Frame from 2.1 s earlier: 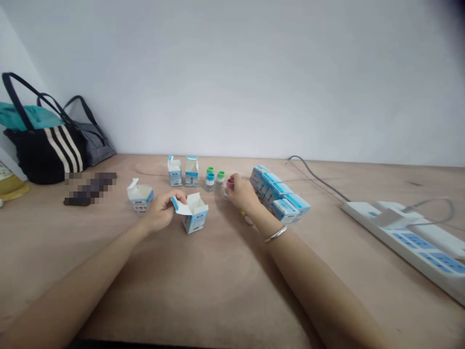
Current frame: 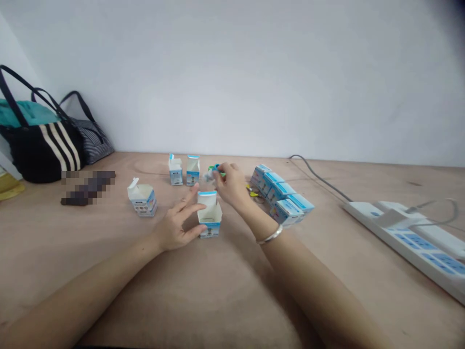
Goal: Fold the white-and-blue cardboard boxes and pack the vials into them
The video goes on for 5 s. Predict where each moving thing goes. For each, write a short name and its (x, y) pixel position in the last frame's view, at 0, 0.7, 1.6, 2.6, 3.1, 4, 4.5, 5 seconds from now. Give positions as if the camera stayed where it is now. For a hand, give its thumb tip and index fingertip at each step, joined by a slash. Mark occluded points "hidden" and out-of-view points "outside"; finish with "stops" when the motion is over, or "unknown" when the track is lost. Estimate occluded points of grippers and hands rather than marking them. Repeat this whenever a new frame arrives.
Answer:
white-and-blue cardboard box: (209, 220) (209, 223) (210, 221) (209, 222) (209, 224) (207, 221) (207, 221) (232, 199)
vial with blue cap: (211, 174) (209, 206) (209, 214) (208, 213) (207, 212) hidden hidden hidden
key ring with yellow tag: hidden hidden (247, 210) (213, 199) hidden hidden hidden hidden
left hand: (202, 225)/(205, 208) (202, 223)/(202, 197) (204, 225)/(207, 206) (204, 224)/(206, 217) (204, 225)/(207, 218) (200, 219)/(195, 215) (201, 221)/(204, 216) (201, 225)/(204, 213)
right hand: (216, 171)/(215, 171) (216, 210)/(215, 206) (245, 213)/(247, 209) (216, 194)/(222, 197) (212, 198)/(215, 204) (212, 214)/(212, 207) (210, 226)/(211, 221) (231, 202)/(230, 189)

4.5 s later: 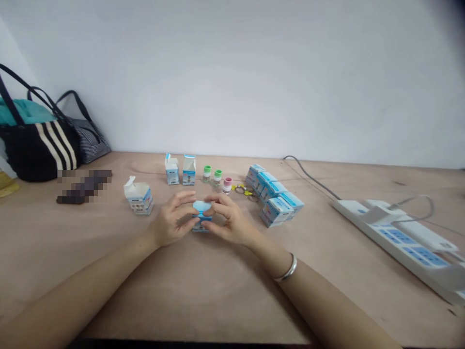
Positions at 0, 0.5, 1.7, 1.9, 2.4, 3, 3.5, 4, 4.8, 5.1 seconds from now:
white-and-blue cardboard box: (201, 217) (225, 196) (264, 194) stops
white-and-blue cardboard box: (189, 173) (189, 173) (189, 173) (189, 173) (189, 173) (200, 195) (204, 207) (201, 208) (201, 211) (200, 213)
vial with green cap: (217, 178) (217, 178) (217, 178) (217, 178) (217, 178) (217, 178) (217, 178) (217, 178) (206, 184) (202, 201)
vial with pink cap: (227, 185) (227, 185) (227, 185) (227, 185) (227, 185) (227, 185) (213, 182) (203, 181) (196, 180) (196, 180)
left hand: (195, 218)/(198, 213) (195, 221)/(199, 209) (196, 225)/(201, 219) (196, 224)/(200, 219) (189, 195)/(193, 182) (200, 195)/(199, 195) (203, 212)/(199, 204) (199, 215)/(194, 198) (200, 217)/(191, 197) (200, 219)/(192, 196)
right hand: (204, 222)/(205, 217) (224, 200)/(224, 187) (234, 191)/(239, 188) (234, 191)/(237, 185) (231, 191)/(232, 184) (210, 206)/(211, 190) (211, 189)/(214, 193) (209, 193)/(208, 188) (210, 183)/(215, 183) (201, 206)/(201, 195)

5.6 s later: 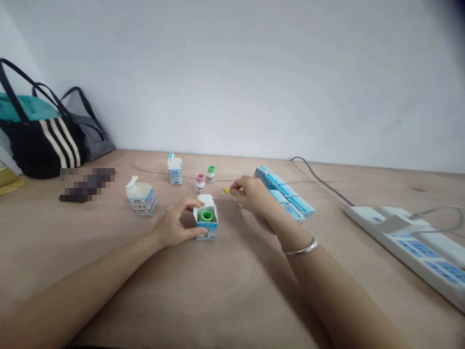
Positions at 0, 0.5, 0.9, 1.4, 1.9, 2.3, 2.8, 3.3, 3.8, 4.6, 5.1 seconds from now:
white-and-blue cardboard box: (207, 223) (207, 224) (207, 225) (208, 225) (208, 226) (209, 224) (210, 225) (211, 228) (213, 227) (258, 191) (266, 189)
key ring with yellow tag: hidden (221, 182) (204, 194) (217, 213) (214, 217) hidden hidden hidden hidden hidden hidden
left hand: (204, 229)/(199, 207) (204, 229)/(204, 216) (205, 230)/(199, 218) (203, 230)/(202, 220) (206, 232)/(202, 222) (207, 233)/(201, 209) (207, 229)/(200, 216) (205, 230)/(199, 208) (197, 222)/(200, 216) (199, 215)/(201, 207) (181, 171)/(179, 163)
right hand: (235, 189)/(232, 192) (223, 188)/(226, 192) (207, 199)/(214, 206) (214, 199)/(224, 210) (212, 200)/(219, 204) (218, 197)/(210, 192) (212, 216)/(201, 195) (206, 220)/(202, 215) (209, 234)/(206, 219) (253, 184)/(260, 178) (220, 215)/(218, 209)

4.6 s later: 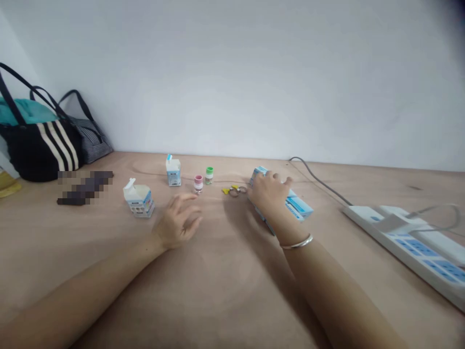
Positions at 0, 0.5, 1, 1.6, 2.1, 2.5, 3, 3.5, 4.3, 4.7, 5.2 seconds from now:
white-and-blue cardboard box: (174, 173) (175, 170) (196, 214) (201, 221) (201, 224) stops
vial with green cap: (209, 175) (209, 175) (209, 175) (222, 174) (203, 207) (202, 218) (201, 216) (201, 216) (206, 221) (205, 213) (200, 216)
key ring with yellow tag: (230, 192) (230, 192) (230, 192) (230, 192) (228, 194) (227, 195) (227, 196) hidden hidden hidden (224, 202)
left hand: (197, 216)/(200, 208) (180, 173)/(177, 164) (183, 215)/(187, 211) (199, 217)/(197, 200) (197, 219)/(194, 196) (197, 222)/(198, 211) (197, 223)/(198, 210) unknown
right hand: (252, 185)/(258, 179) (218, 216)/(216, 211) (220, 183)/(215, 173) (226, 174)/(229, 172) (199, 213)/(198, 199) (224, 187)/(219, 187) (233, 198)/(233, 200) (198, 224)/(206, 213) (204, 222)/(212, 216) (205, 208)/(209, 209) (220, 189)/(218, 192)

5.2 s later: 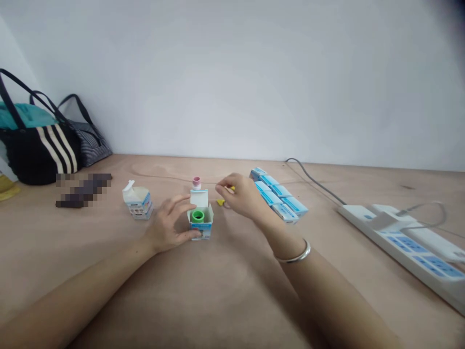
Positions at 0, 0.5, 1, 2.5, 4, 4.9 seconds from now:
key ring with yellow tag: (222, 203) (225, 205) (227, 208) (210, 210) hidden hidden
left hand: (197, 230)/(194, 208) (197, 230)/(197, 214) (195, 228)/(198, 214) (195, 228)/(196, 220) (194, 226)/(187, 208) (193, 232)/(196, 214)
right hand: (218, 189)/(215, 192) (220, 205)/(221, 203) (229, 211)/(227, 204) (216, 204)/(205, 209) (205, 216)/(201, 205) (205, 233)/(204, 217)

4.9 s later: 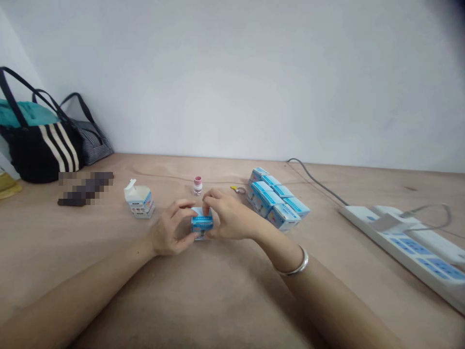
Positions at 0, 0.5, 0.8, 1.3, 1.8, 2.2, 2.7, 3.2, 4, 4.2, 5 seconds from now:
white-and-blue cardboard box: (202, 225) (229, 191) (237, 193) (245, 191) stops
white-and-blue cardboard box: (139, 202) (139, 202) (139, 202) (139, 198) (172, 201) (191, 209) (197, 216) (198, 219) (201, 223) stops
vial with pink cap: (198, 185) (198, 185) (198, 185) (198, 185) (198, 185) (207, 180) (206, 186) (201, 197) (200, 217) stops
key ring with yellow tag: (237, 190) (237, 190) (237, 190) (237, 190) (237, 190) (237, 190) (237, 190) (226, 195) (214, 202) (214, 203) (197, 207)
left hand: (194, 231)/(198, 213) (192, 226)/(196, 203) (184, 215)/(187, 202) (151, 203)/(157, 200) (173, 206)/(178, 199) (194, 216)/(192, 216) (200, 220)/(190, 201) (197, 222)/(187, 205) (200, 229)/(197, 213) stops
right hand: (207, 233)/(205, 216) (231, 191)/(235, 180) (236, 189)/(239, 183) unknown

